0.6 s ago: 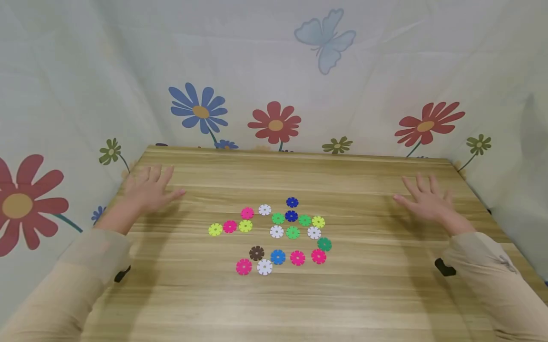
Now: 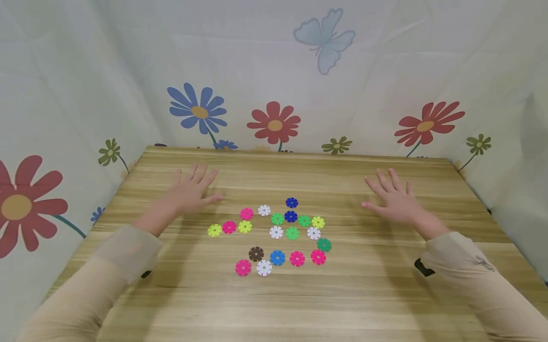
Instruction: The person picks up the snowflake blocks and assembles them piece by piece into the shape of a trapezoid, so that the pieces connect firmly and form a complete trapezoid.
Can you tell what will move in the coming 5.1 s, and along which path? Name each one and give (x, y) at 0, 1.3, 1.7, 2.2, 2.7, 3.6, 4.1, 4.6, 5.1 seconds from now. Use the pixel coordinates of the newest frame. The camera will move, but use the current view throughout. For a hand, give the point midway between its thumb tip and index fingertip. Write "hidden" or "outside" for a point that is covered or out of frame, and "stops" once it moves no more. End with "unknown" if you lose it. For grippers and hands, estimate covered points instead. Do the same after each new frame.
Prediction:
pink snowflake block: (247, 214) (247, 214) (248, 214) (247, 212) (257, 209) (276, 212) (280, 214) (281, 218) (279, 220)
yellow snowflake block: (318, 222) (318, 222) (317, 222) (321, 220) (317, 213) (298, 210) (293, 214) (292, 217) (288, 219)
left hand: (216, 182) (244, 210) (243, 212) (244, 211) (251, 209) (270, 211) (274, 214) stops
right hand: (356, 190) (314, 217) (311, 221) (316, 220) (312, 211) (293, 206) (289, 210) (290, 212) (285, 214)

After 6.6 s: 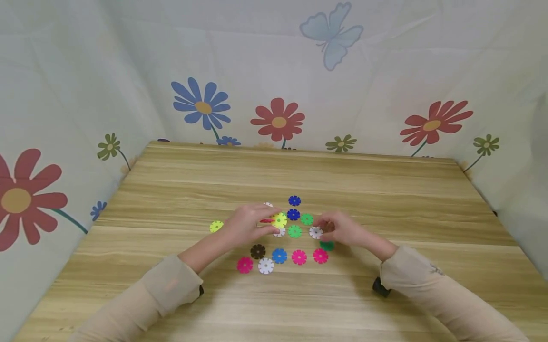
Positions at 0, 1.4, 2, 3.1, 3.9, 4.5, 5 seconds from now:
pink snowflake block: (267, 220) (268, 222) (273, 222) (275, 226) (273, 230) (270, 225) hidden
yellow snowflake block: (280, 220) (281, 222) (285, 222) (288, 227) (287, 230) (280, 226) (275, 225)
white snowflake block: (315, 232) (314, 227) (306, 221) (300, 226) (297, 228) (292, 226) (288, 225)
left hand: (276, 221) (278, 223) (282, 223) (285, 227) (286, 230) (283, 227) (280, 226)
right hand: (310, 231) (308, 225) (301, 217) (293, 223) (289, 226) (295, 225) (311, 241)

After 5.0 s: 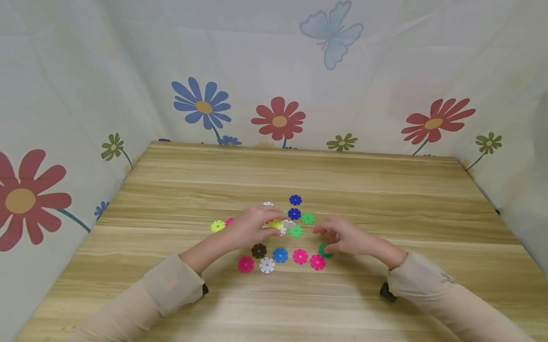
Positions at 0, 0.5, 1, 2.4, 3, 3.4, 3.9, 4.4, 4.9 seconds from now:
yellow snowflake block: (276, 224) (276, 224) (277, 223) (281, 222) (281, 220) (282, 218) (282, 218) (280, 213) (271, 214)
white snowflake block: (289, 224) (289, 224) (289, 223) (293, 220) (293, 216) (293, 214) (292, 215) (292, 209) (284, 211)
teal snowflake block: (325, 251) (326, 251) (328, 247) (308, 220) (305, 217) (304, 214) (303, 215) (302, 209) (293, 211)
right hand: (312, 240) (318, 251) (319, 247) (302, 216) (299, 213) (298, 209) (297, 210) (297, 205) (292, 209)

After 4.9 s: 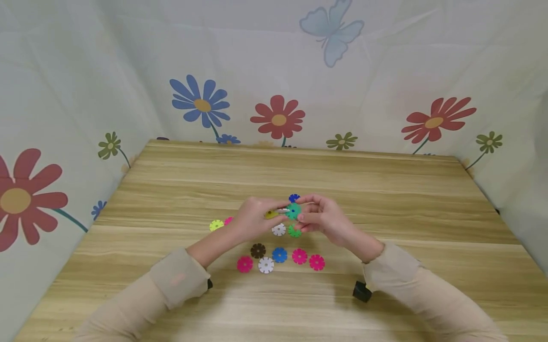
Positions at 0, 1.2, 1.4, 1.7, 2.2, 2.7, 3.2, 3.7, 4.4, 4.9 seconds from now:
pink snowflake block: hidden (243, 214) (243, 213) (241, 215) (241, 219) hidden hidden hidden hidden (246, 233)
yellow snowflake block: (271, 214) hidden hidden hidden hidden (257, 211) (261, 217) (263, 217) (267, 217) (261, 223)
white snowflake block: (283, 211) (260, 193) (260, 193) (259, 195) (261, 200) (270, 212) (274, 220) (275, 220) (278, 217) (268, 211)
teal snowflake block: (293, 211) (272, 190) (271, 189) (271, 191) (272, 198) (282, 213) (286, 219) (287, 220) (287, 219) (278, 212)
pink snowflake block: (317, 262) (316, 262) (317, 263) (319, 256) (317, 243) (306, 216) (301, 216) (300, 219) (298, 213) (289, 207)
left hand: (285, 210) (264, 192) (263, 192) (263, 193) (265, 200) (275, 212) (280, 219) (281, 221) (287, 219) (278, 214)
right hand: (291, 209) (308, 263) (309, 262) (310, 256) (310, 240) (301, 214) (295, 213) (293, 218) (292, 211) (297, 204)

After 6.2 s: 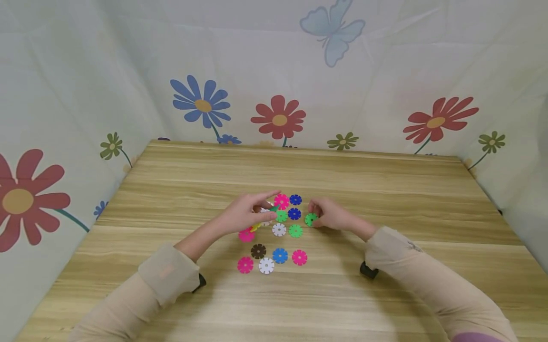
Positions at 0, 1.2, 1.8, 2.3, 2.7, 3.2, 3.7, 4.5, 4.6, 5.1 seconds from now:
pink snowflake block: (247, 235) (248, 235) (251, 237) (258, 243) (259, 244) (253, 239) (248, 236) (245, 239) (246, 239) (235, 240)
yellow snowflake block: (256, 227) (255, 226) (258, 227) (265, 231) (266, 232) (261, 229) (257, 228) (256, 230) (255, 229) (245, 232)
white snowflake block: (265, 214) (264, 213) (267, 213) (272, 219) (274, 221) (272, 221) (269, 222) (267, 225) (266, 225) (256, 227)
light green snowflake block: (311, 219) (314, 212) (312, 205) (303, 205) (300, 204) (302, 203) (301, 205) (297, 209) (296, 208) (285, 209)
right hand: (305, 219) (310, 210) (306, 204) (297, 203) (295, 203) (297, 201) (295, 207) (292, 211) (291, 210) (279, 210)

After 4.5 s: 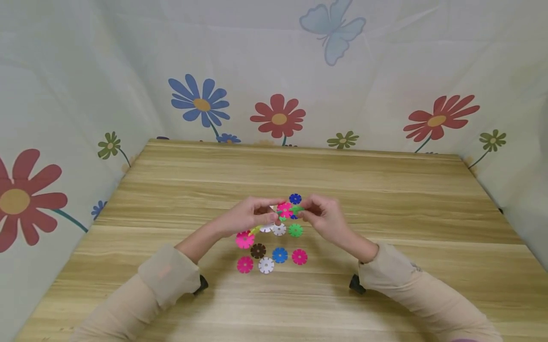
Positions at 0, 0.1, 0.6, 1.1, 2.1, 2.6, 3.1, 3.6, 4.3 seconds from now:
pink snowflake block: (245, 239) (245, 239) (235, 240) (227, 238) hidden hidden hidden hidden hidden
yellow snowflake block: (255, 230) (255, 230) (244, 232) hidden hidden hidden hidden hidden hidden
white snowflake block: (266, 225) (266, 225) (256, 228) hidden hidden hidden hidden hidden hidden
teal snowflake block: (278, 218) hidden hidden hidden hidden hidden hidden (258, 212) (259, 213)
pink snowflake block: (284, 209) (284, 208) (273, 207) stops
light green snowflake block: (297, 209) (296, 208) (285, 210) (278, 210) (280, 211) stops
right hand: (292, 211) (291, 210) (279, 210) (287, 210) (290, 213) (296, 212) (291, 209) stops

